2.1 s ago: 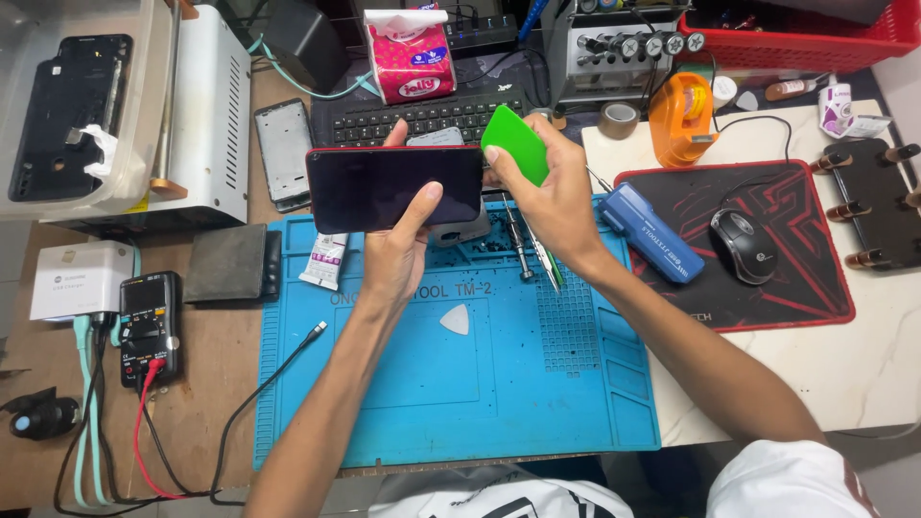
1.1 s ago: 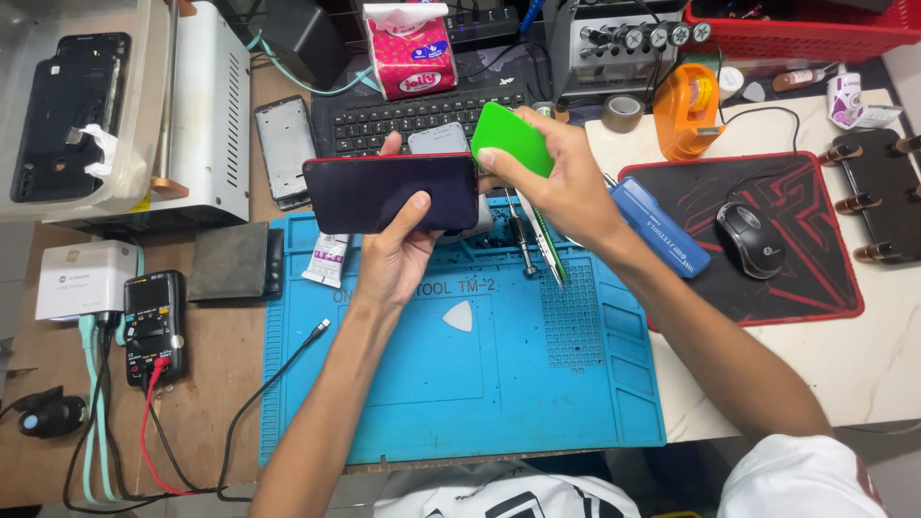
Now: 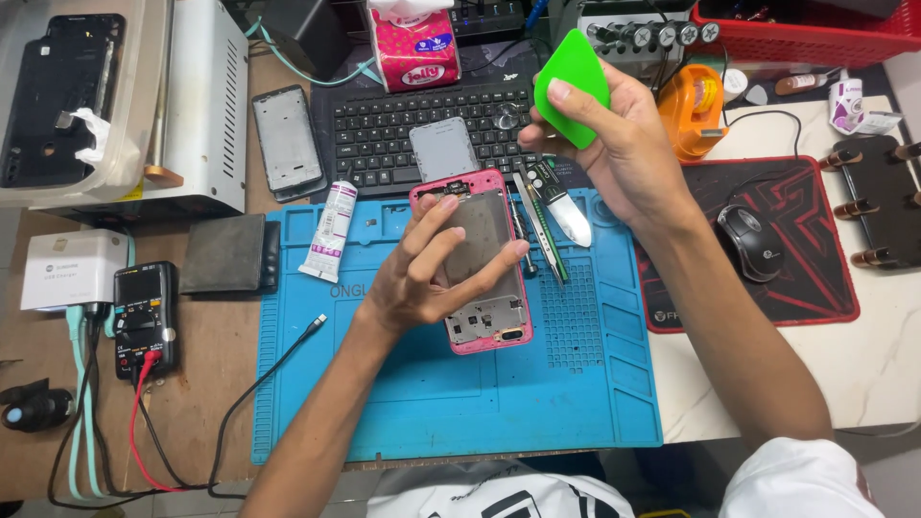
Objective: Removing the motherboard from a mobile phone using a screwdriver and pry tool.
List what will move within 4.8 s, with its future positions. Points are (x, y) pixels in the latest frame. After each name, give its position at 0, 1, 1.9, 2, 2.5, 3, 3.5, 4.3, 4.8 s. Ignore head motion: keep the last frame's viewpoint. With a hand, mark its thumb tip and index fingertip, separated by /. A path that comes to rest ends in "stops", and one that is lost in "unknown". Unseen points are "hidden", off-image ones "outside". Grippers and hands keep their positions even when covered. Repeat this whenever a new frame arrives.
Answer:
smartphone body with screen and battery: (472, 262) (475, 272) (479, 281) (479, 282) (438, 256) (375, 190) (380, 196) (398, 189) (387, 192)
red phone frame housing: (472, 262) (475, 272) (479, 281) (479, 282) (438, 256) (374, 153) (379, 159) (403, 154) (402, 169)
green plastic pry card: (573, 89) (562, 97) (561, 98) (561, 98) (555, 101) (512, 139) (510, 148) (526, 152) (489, 174)
left hand: (484, 220)/(521, 247) (512, 256)/(528, 264) (508, 258)/(526, 276) (507, 259)/(525, 276) (459, 245)/(469, 214) (406, 182)/(390, 134) (416, 192)/(395, 140) (436, 202)/(423, 152) (370, 154)/(382, 155)
right hand: (551, 91)/(550, 88) (541, 99)/(542, 102) (542, 100)/(541, 99) (542, 101)/(541, 100) (532, 110)/(529, 96) (477, 151)/(477, 138) (477, 157)/(483, 146) (497, 170)/(493, 173) (457, 193)/(467, 185)

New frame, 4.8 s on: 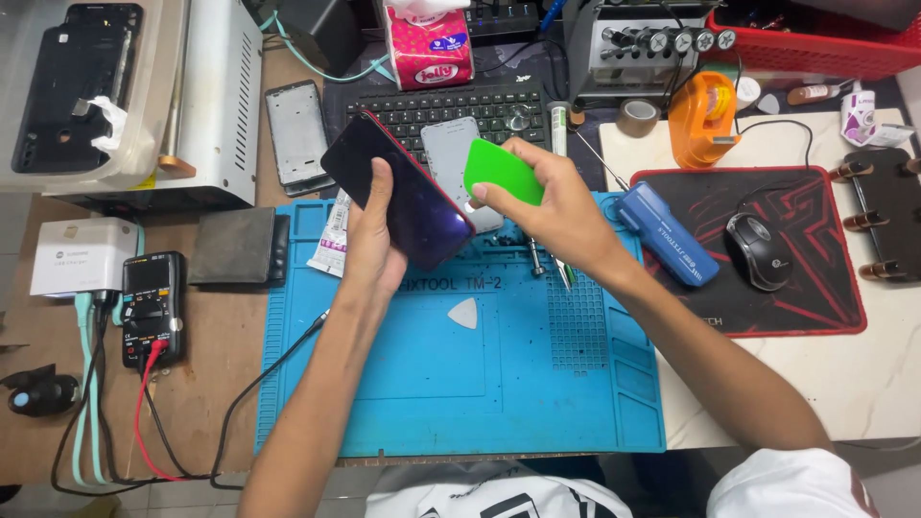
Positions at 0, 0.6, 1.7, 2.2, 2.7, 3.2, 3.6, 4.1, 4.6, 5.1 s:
smartphone body with screen and battery: (399, 190) (397, 199) (430, 218) (407, 198) (427, 163) (423, 172) (430, 175) (438, 184) (444, 190) (449, 191)
red phone frame housing: (414, 167) (419, 178) (449, 213) (429, 178) (430, 160) (426, 166) (434, 168) (443, 163) (453, 157) (464, 156)
green plastic pry card: (502, 174) (485, 202) (518, 154) (464, 201) (477, 180) (482, 171) (482, 169) (500, 162) (513, 156) (528, 154)
left hand: (384, 151)/(395, 153) (386, 159)/(389, 156) (428, 168)/(440, 178) (369, 172)/(374, 159) (451, 197)/(425, 151) (435, 198)/(385, 134) (444, 203)/(393, 131) (449, 211)/(405, 132) (449, 215)/(415, 132) (451, 222)/(425, 135)
right hand: (470, 192)/(480, 184) (465, 212)/(467, 203) (489, 169)/(476, 149) (442, 242)/(430, 198) (446, 222)/(441, 171) (449, 234)/(448, 168) (456, 229)/(447, 166) (477, 219)/(465, 167) (497, 211)/(486, 164) (505, 214)/(486, 166)

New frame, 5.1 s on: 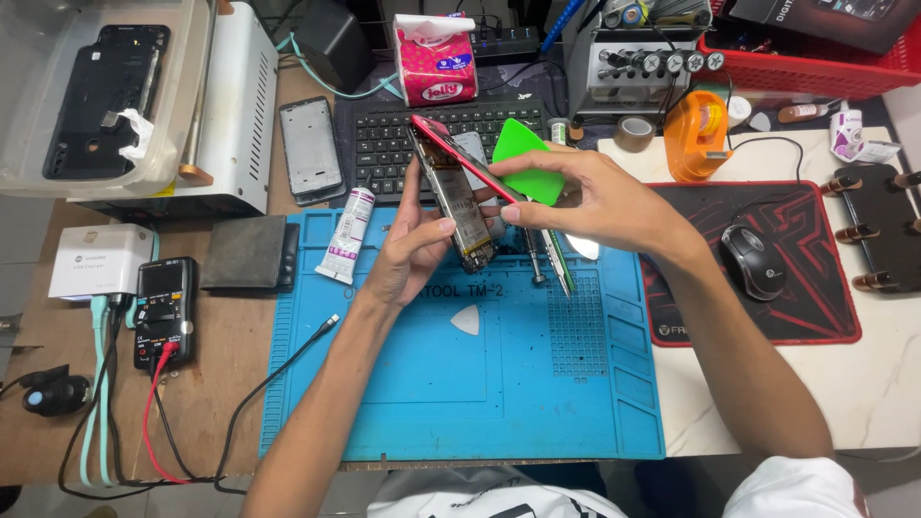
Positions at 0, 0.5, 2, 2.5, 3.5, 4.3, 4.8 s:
smartphone body with screen and battery: (453, 199) (455, 201) (482, 207) (482, 206) (493, 220) (400, 173) (356, 165)
red phone frame housing: (468, 164) (475, 161) (501, 170) (501, 177) (510, 191) (520, 248) (493, 253)
green plastic pry card: (528, 163) (539, 159) (543, 147) (546, 158) (557, 162) (533, 155) (483, 150)
left hand: (455, 227)/(431, 146) (456, 231)/(438, 149) (463, 240)/(478, 166) (451, 228)/(482, 168) (457, 223)/(499, 182) (386, 188)/(411, 142) (376, 171)/(360, 136)
right hand: (506, 219)/(489, 174) (516, 213)/(498, 172) (532, 187)/(505, 162) (540, 184)/(517, 174) (542, 190)/(528, 190) (533, 176)/(523, 181) (490, 172)/(489, 186)

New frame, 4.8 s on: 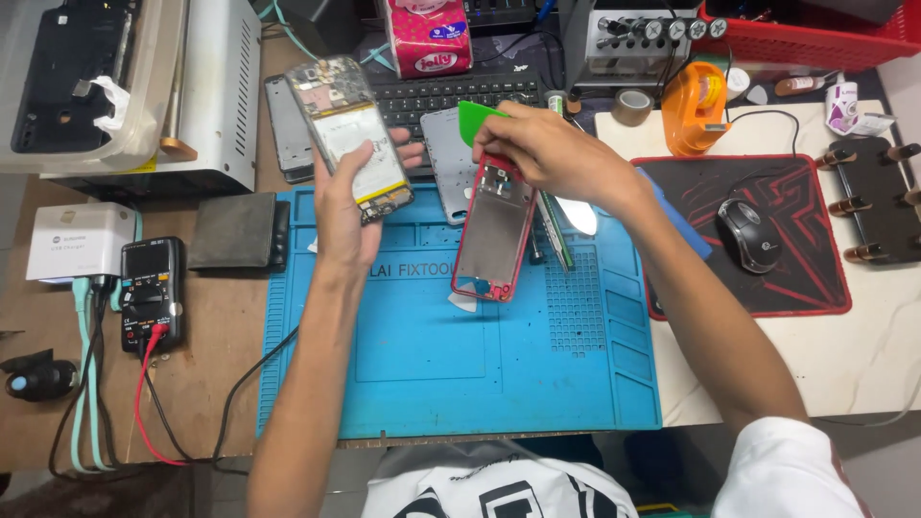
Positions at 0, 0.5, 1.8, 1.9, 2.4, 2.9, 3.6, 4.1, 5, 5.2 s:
smartphone body with screen and battery: (350, 138) (279, 129) (368, 153) stops
red phone frame housing: (495, 227) (422, 194) (413, 197) (413, 197) (413, 197) (413, 197) (413, 197) (413, 197) hidden hidden
green plastic pry card: (482, 122) (371, 107) (522, 148) (533, 151) (526, 155) (520, 159) (506, 161) (496, 168) (479, 182) (482, 181)
gray phone back cover holding screws: (452, 164) (452, 164) (452, 164) (452, 164) (458, 168) (466, 166) (439, 172) (420, 196) (418, 191) (422, 188)
left hand: (372, 144)/(353, 107) (302, 132)/(246, 102) (383, 157)/(332, 126) (385, 164)/(329, 126) (388, 163)/(340, 115) (377, 162)/(336, 113) (370, 162)/(331, 117) (379, 163)/(342, 111) stops
right hand: (490, 145)/(488, 160) (398, 124)/(396, 143) (504, 109)/(509, 155) (500, 154)/(511, 160) (501, 173)/(500, 171) (509, 173)/(506, 180) (489, 178)/(486, 185) (466, 202)/(465, 211) (462, 199)/(462, 209) (461, 195)/(461, 204)

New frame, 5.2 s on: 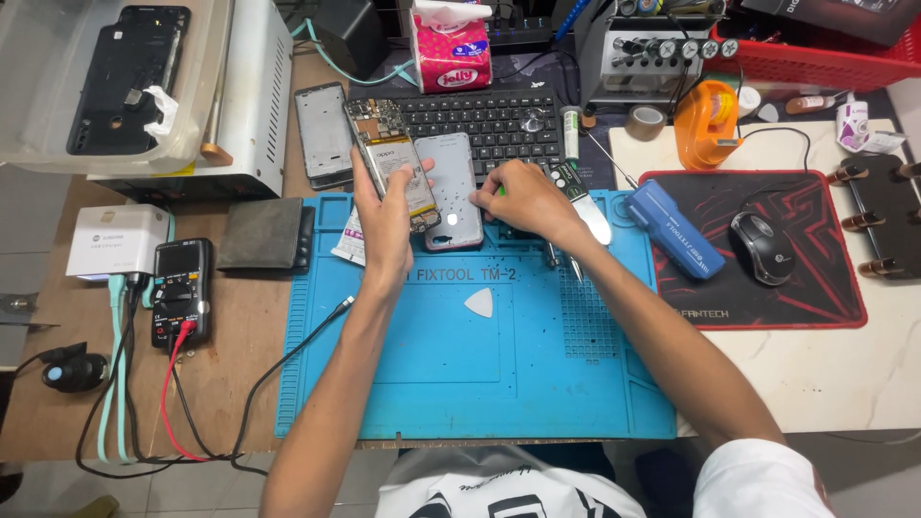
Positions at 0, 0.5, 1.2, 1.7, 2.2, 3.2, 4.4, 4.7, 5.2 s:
smartphone body with screen and battery: (391, 164) (394, 160) (288, 137) (261, 140) (275, 132) (305, 124) (490, 204) (496, 210) (495, 227)
red phone frame housing: hidden hidden (379, 210) (341, 211) hidden hidden hidden hidden hidden
green plastic pry card: (501, 190) (504, 183) (431, 147) (395, 146) (389, 144) hidden hidden hidden hidden
gray phone back cover holding screws: (449, 191) (453, 186) (376, 154) (342, 158) (338, 155) hidden (335, 148) stops
left hand: (409, 171)/(364, 125) (412, 168)/(361, 127) (317, 141)/(243, 115) (276, 139)/(225, 108) (290, 133)/(235, 104) (323, 125)/(294, 91) (463, 186)/(517, 183) (466, 190)/(529, 195) (478, 205)/(520, 191)
right hand: (480, 203)/(480, 212) (488, 193)/(484, 203) (417, 159)/(415, 172) (372, 156)/(384, 173) (367, 153)/(379, 166) (412, 167)/(447, 190) (542, 132)/(528, 124) (532, 154)/(522, 143) (523, 172)/(521, 162)

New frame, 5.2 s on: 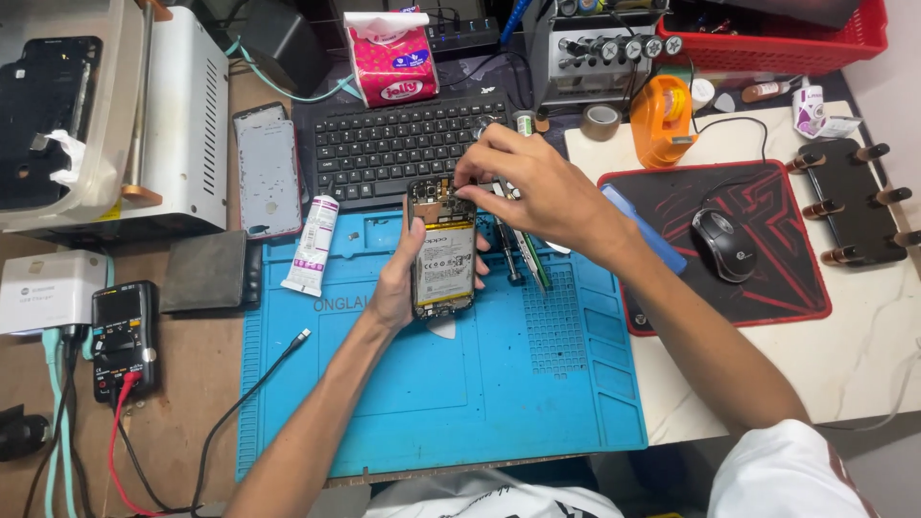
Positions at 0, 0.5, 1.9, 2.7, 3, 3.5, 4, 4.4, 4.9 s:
smartphone body with screen and battery: (442, 248) (442, 252) (432, 243) (410, 242) (408, 240) (426, 245) (435, 254) stops
left hand: (420, 227)/(467, 206) (409, 215)/(466, 203) (392, 207)/(456, 199) (347, 208)/(452, 209) (349, 207)/(452, 207) (370, 216)/(449, 195) (393, 221)/(452, 194) (386, 210)/(466, 210) (388, 209)/(474, 224)
right hand: (462, 190)/(459, 180) (467, 194)/(468, 188) (485, 166)/(471, 162) (440, 228)/(426, 215) (433, 245)/(424, 233) (453, 190)/(447, 178) (460, 196)/(454, 189) (460, 187)/(455, 184) (498, 145)/(475, 153)

